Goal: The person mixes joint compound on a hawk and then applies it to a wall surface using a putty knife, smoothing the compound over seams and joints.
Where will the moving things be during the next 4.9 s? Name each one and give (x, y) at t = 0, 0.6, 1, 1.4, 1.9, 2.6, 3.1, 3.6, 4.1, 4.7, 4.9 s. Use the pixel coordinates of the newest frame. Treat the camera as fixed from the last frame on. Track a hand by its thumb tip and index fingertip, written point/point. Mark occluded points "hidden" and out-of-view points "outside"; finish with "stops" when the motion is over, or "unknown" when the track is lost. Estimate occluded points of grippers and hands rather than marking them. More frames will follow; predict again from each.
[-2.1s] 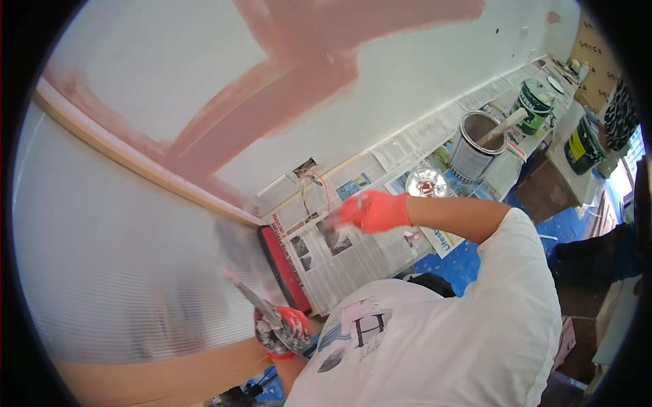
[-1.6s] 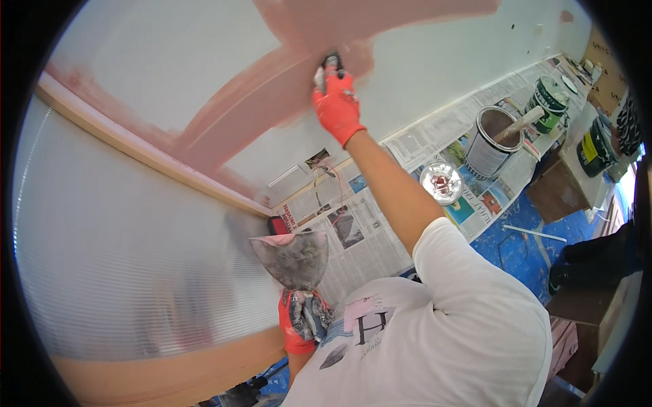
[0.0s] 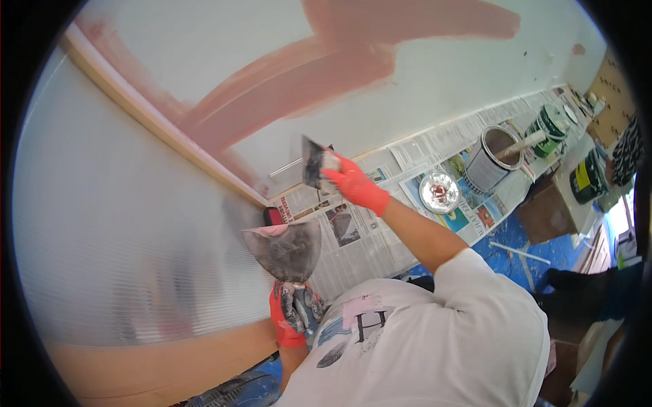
wide rounded putty knife: (286, 252) (275, 228) (336, 236) (328, 277) (339, 287) (334, 292) (346, 292) (339, 296) (342, 290) stops
rectangular steel scraper with pale grip: (319, 166) (361, 202) (345, 158) (333, 67) (344, 61) (225, 134) (299, 78) (207, 135) (371, 61) (379, 60) (336, 68)
left hand: (283, 288)/(296, 286) (310, 263)/(299, 254) (334, 280)/(321, 266) (331, 305)/(317, 295) (339, 319)/(332, 303) (336, 318)/(330, 301) (343, 315)/(334, 302) stops
right hand: (323, 175)/(316, 153) (385, 187)/(369, 187) (363, 166)/(357, 148) (320, 87)/(337, 65) (330, 78)/(345, 58) (226, 149)/(237, 123) (292, 99)/(304, 69) (203, 163)/(209, 131) (362, 77)/(378, 56) (365, 77)/(380, 56) (327, 89)/(343, 60)

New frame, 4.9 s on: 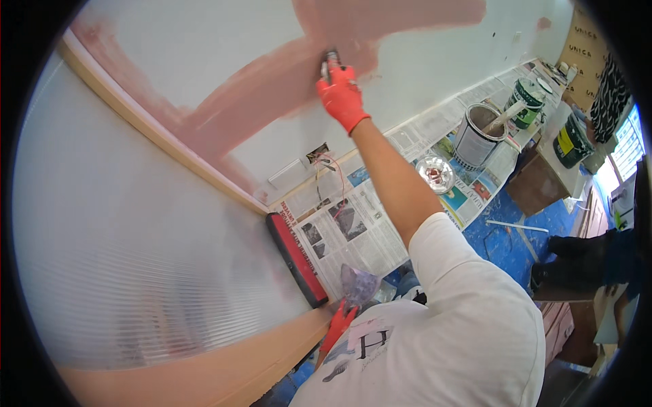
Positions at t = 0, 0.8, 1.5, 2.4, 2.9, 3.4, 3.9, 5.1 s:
wide rounded putty knife: (358, 286) (344, 278) (317, 263) (321, 282) (307, 289) (286, 302) (305, 275) (310, 291)
rectangular steel scraper with pale grip: (329, 64) (277, 190) (372, 165) (259, 112) (258, 173) (343, 118) (311, 73) (350, 200)
left hand: (355, 307)/(345, 299) (344, 304)/(345, 303) (309, 292)/(324, 291) (319, 324)/(317, 305) (310, 324)/(307, 310) (283, 332)/(296, 309) (306, 313)/(312, 299) (308, 316)/(323, 299)
right hand: (323, 84)/(335, 56) (292, 206)/(273, 186) (387, 170)/(367, 154) (248, 141)/(257, 106) (267, 191)/(251, 166) (364, 141)/(346, 118) (300, 97)/(315, 64) (375, 193)/(347, 191)

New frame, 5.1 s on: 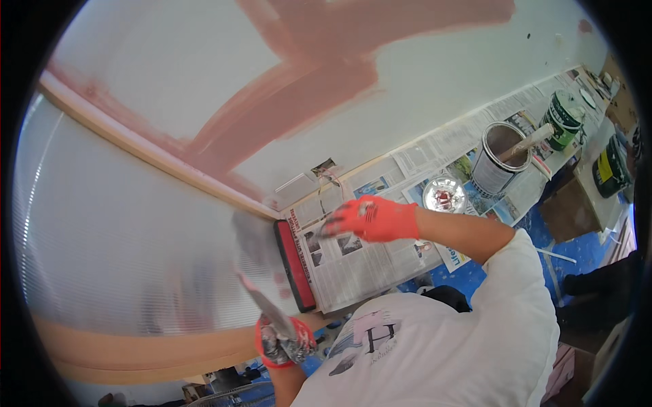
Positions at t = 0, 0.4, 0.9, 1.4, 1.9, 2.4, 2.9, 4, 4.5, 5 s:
wide rounded putty knife: (267, 307) (261, 290) (280, 295) (275, 294) (341, 252) (355, 237) (312, 239) (309, 275) (315, 279) (328, 282)
rectangular steel scraper with pale grip: (326, 230) (372, 58) (248, 133) (247, 207) (363, 221) (409, 219) (395, 193) (369, 224) (359, 225) (341, 233)
left hand: (259, 327)/(278, 315) (255, 323)/(269, 312) (269, 323)/(279, 312) (267, 326)/(280, 314) (327, 287)/(330, 279) (345, 267)/(344, 255) (312, 269)/(314, 264) (317, 301)/(314, 292) (318, 310)/(310, 300) (336, 314)/(323, 303)
right hand: (356, 223)/(323, 221) (361, 82)/(378, 57) (244, 159)/(251, 123) (255, 212)/(248, 195) (388, 224)/(365, 209) (429, 217)/(409, 204) (413, 195)/(405, 178) (381, 217)/(375, 215) (384, 235)/(363, 225) (363, 243)/(344, 231)

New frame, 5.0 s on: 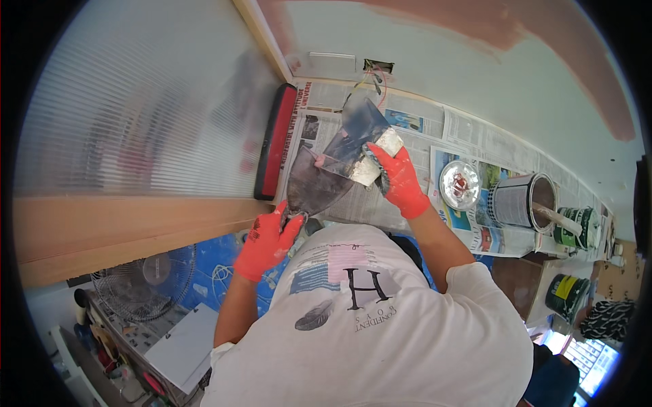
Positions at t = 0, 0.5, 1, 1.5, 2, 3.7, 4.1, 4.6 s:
wide rounded putty knife: (311, 186) (301, 197) (292, 196) (324, 178) (350, 175) (281, 217) (286, 163) (437, 193)
rectangular steel scraper with pale grip: (360, 142) (319, 95) (336, 97) (374, 191) (405, 159) (360, 180) stops
left hand: (299, 227)/(291, 206) (288, 230)/(277, 214) (280, 233)/(275, 214) (297, 214)/(303, 191) (298, 214)/(308, 197) (256, 245)/(254, 227) (279, 203)/(279, 183) (285, 161)/(260, 143)
right hand: (372, 168)/(366, 144) (324, 93)/(305, 97) (340, 128)/(333, 105) (398, 205)/(361, 188) (421, 195)/(408, 170) (274, 159)/(299, 151) (299, 229)/(297, 202) (403, 238)/(407, 218)

